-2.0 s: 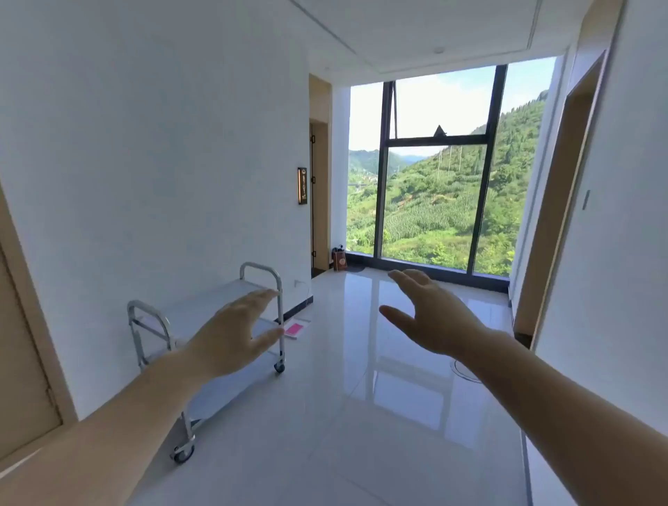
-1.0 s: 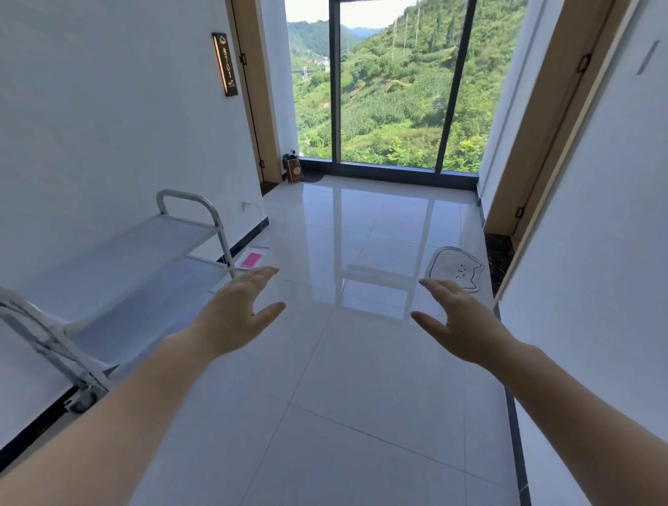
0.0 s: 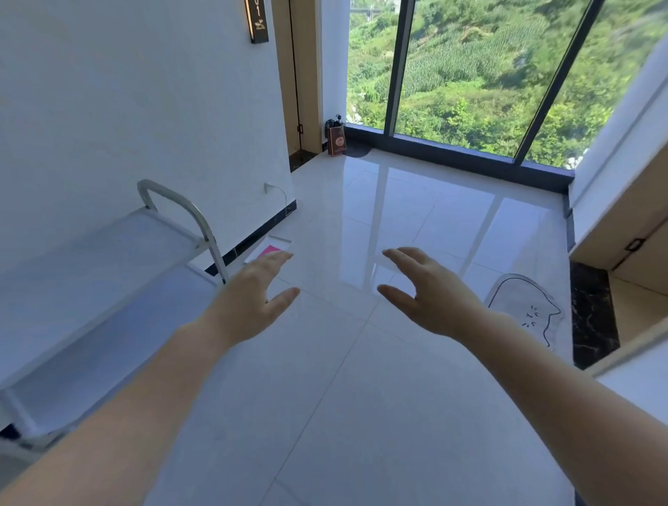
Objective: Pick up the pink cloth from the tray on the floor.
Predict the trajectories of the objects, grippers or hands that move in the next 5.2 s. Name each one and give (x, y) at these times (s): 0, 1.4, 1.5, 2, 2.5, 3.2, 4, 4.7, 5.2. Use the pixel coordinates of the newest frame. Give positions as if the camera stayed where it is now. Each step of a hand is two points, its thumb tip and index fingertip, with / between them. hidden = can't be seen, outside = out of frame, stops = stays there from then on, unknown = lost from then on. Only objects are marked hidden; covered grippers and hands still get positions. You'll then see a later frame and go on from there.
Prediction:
pink cloth: (269, 252) (269, 252) (269, 252) (269, 252) (269, 252) (269, 252) (269, 252) (266, 251) (233, 208)
left hand: (296, 286)/(290, 248) (294, 153)/(284, 145) (292, 149)/(282, 142) (287, 144)/(277, 140) (265, 148)/(254, 147) (240, 163)/(229, 166) (260, 240)/(251, 243) (260, 248)/(252, 250) (230, 208)/(223, 208)
right hand: (380, 285)/(384, 246) (328, 137)/(322, 130) (324, 133)/(318, 127) (307, 125)/(300, 122) (273, 128)/(265, 128) (249, 147)/(242, 150) (269, 234)/(264, 237) (267, 242)/(269, 243) (230, 195)/(231, 197)

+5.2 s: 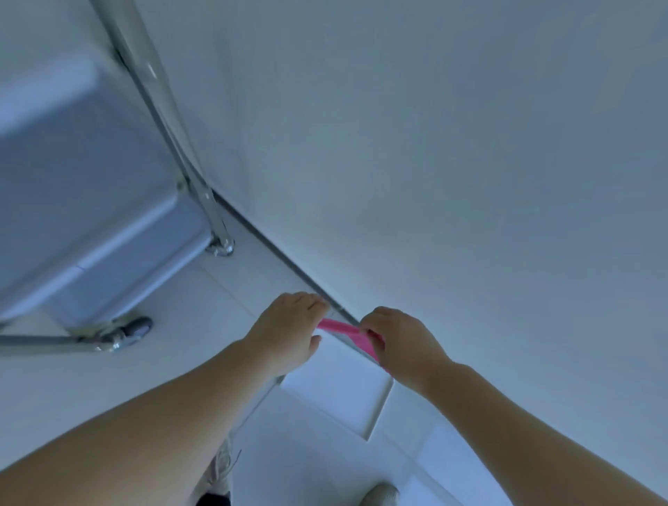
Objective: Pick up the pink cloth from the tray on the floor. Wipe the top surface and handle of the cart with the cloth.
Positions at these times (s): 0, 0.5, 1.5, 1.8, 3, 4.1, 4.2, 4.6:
pink cloth: (351, 334) hidden hidden hidden hidden outside outside outside

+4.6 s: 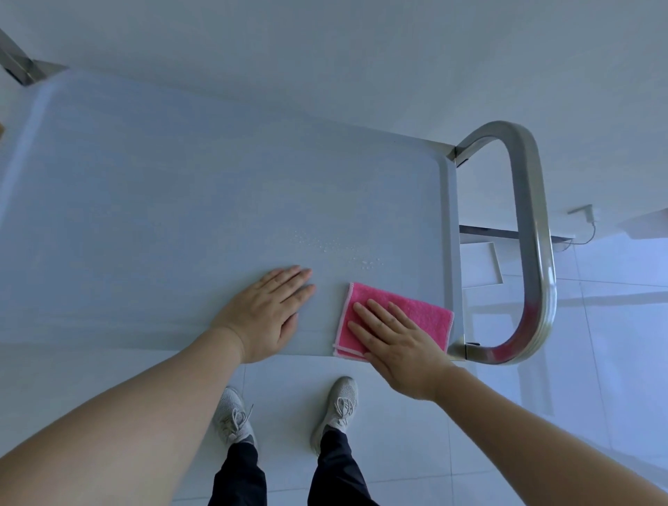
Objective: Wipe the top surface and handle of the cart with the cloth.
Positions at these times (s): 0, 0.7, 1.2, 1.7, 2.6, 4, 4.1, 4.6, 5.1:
pink cloth: (395, 326) (418, 244) (436, 191) (431, 242) (406, 233) (358, 270) (360, 273) (329, 307) (334, 215)
left hand: (295, 310)/(306, 288) (295, 309)/(309, 287) (296, 309)/(310, 285) (295, 310)/(309, 286) (294, 311)/(309, 286) (257, 301)/(260, 286) (220, 298)/(225, 283) (197, 301)/(204, 272) (200, 302)/(210, 274)
right hand: (367, 351)/(354, 318) (394, 244)/(391, 214) (416, 178)/(422, 154) (410, 228)/(418, 203) (380, 231)/(379, 201) (331, 279)/(326, 246) (329, 280)/(325, 246) (302, 333)/(287, 300) (305, 222)/(299, 194)

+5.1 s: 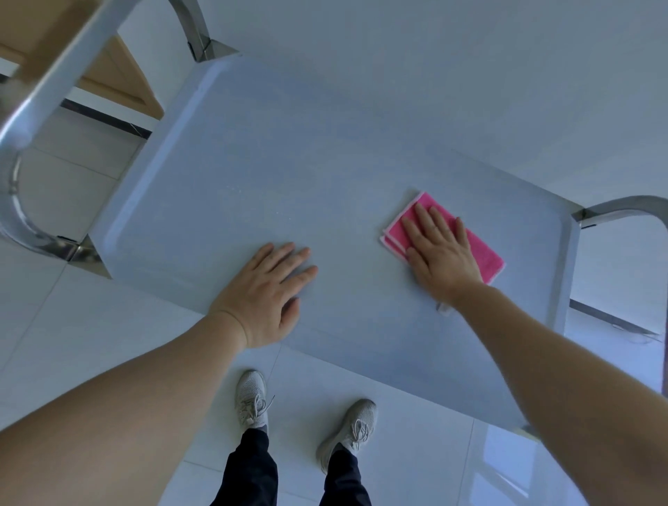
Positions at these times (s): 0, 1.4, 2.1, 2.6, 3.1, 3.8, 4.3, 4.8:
pink cloth: (441, 249) (371, 335) (337, 332) (350, 278) (394, 181) (346, 185) (283, 309) (280, 310)
left hand: (296, 300)/(306, 273) (292, 297)/(302, 270) (213, 241)/(227, 224) (213, 243)/(230, 224) (213, 238)/(233, 221) (209, 235)/(232, 222) (207, 236)/(233, 218) (143, 228)/(156, 207)
right hand: (410, 249)/(408, 217) (339, 329)/(343, 293) (302, 335)/(303, 295) (319, 278)/(312, 243) (366, 167)/(368, 138) (315, 175)/(317, 144) (246, 309)/(250, 271) (243, 310)/(249, 271)

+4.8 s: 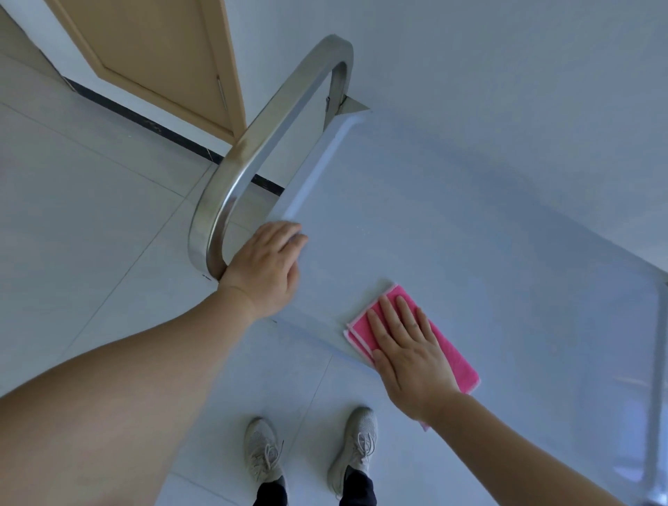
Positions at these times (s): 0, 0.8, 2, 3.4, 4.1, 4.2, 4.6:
pink cloth: (411, 352) (413, 219) (361, 193) (305, 247) (410, 227) (421, 251) (445, 347)
left hand: (290, 260)/(297, 241) (291, 261)/(298, 241) (291, 262)/(297, 246) (221, 362)/(234, 347) (252, 361)/(266, 346) (257, 364)/(271, 350) (256, 383)/(274, 370)
right hand: (375, 347)/(374, 309) (384, 214)/(376, 185) (327, 191)/(319, 161) (268, 254)/(251, 219) (383, 208)/(390, 180) (393, 231)/(399, 202) (412, 324)/(422, 288)

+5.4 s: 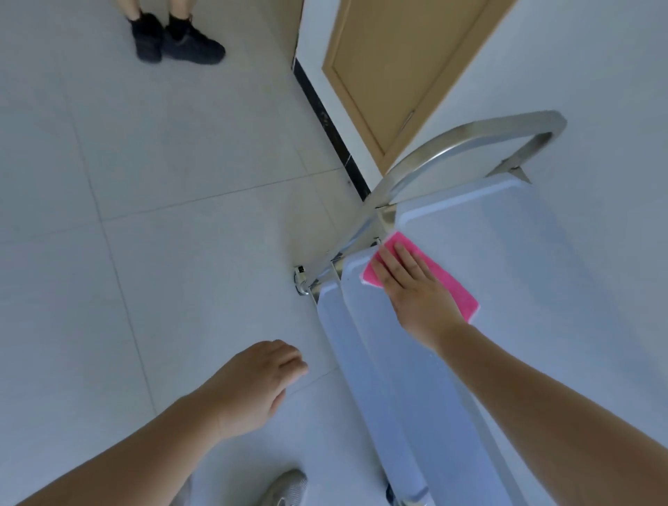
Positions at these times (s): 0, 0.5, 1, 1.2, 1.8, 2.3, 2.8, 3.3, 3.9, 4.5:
pink cloth: (421, 284) (396, 233) (427, 280) (447, 314) (508, 401) (564, 494) outside outside hidden hidden
left hand: (277, 395)/(301, 383) (245, 426)/(271, 410) (268, 460)/(293, 445) (276, 447)/(302, 435) (339, 462)/(365, 458) outside outside outside unknown
right hand: (404, 295)/(378, 255) (364, 245)/(355, 209) (393, 293)/(383, 257) (416, 325)/(405, 286) (477, 408)/(463, 365) (530, 493)/(509, 444) outside outside unknown

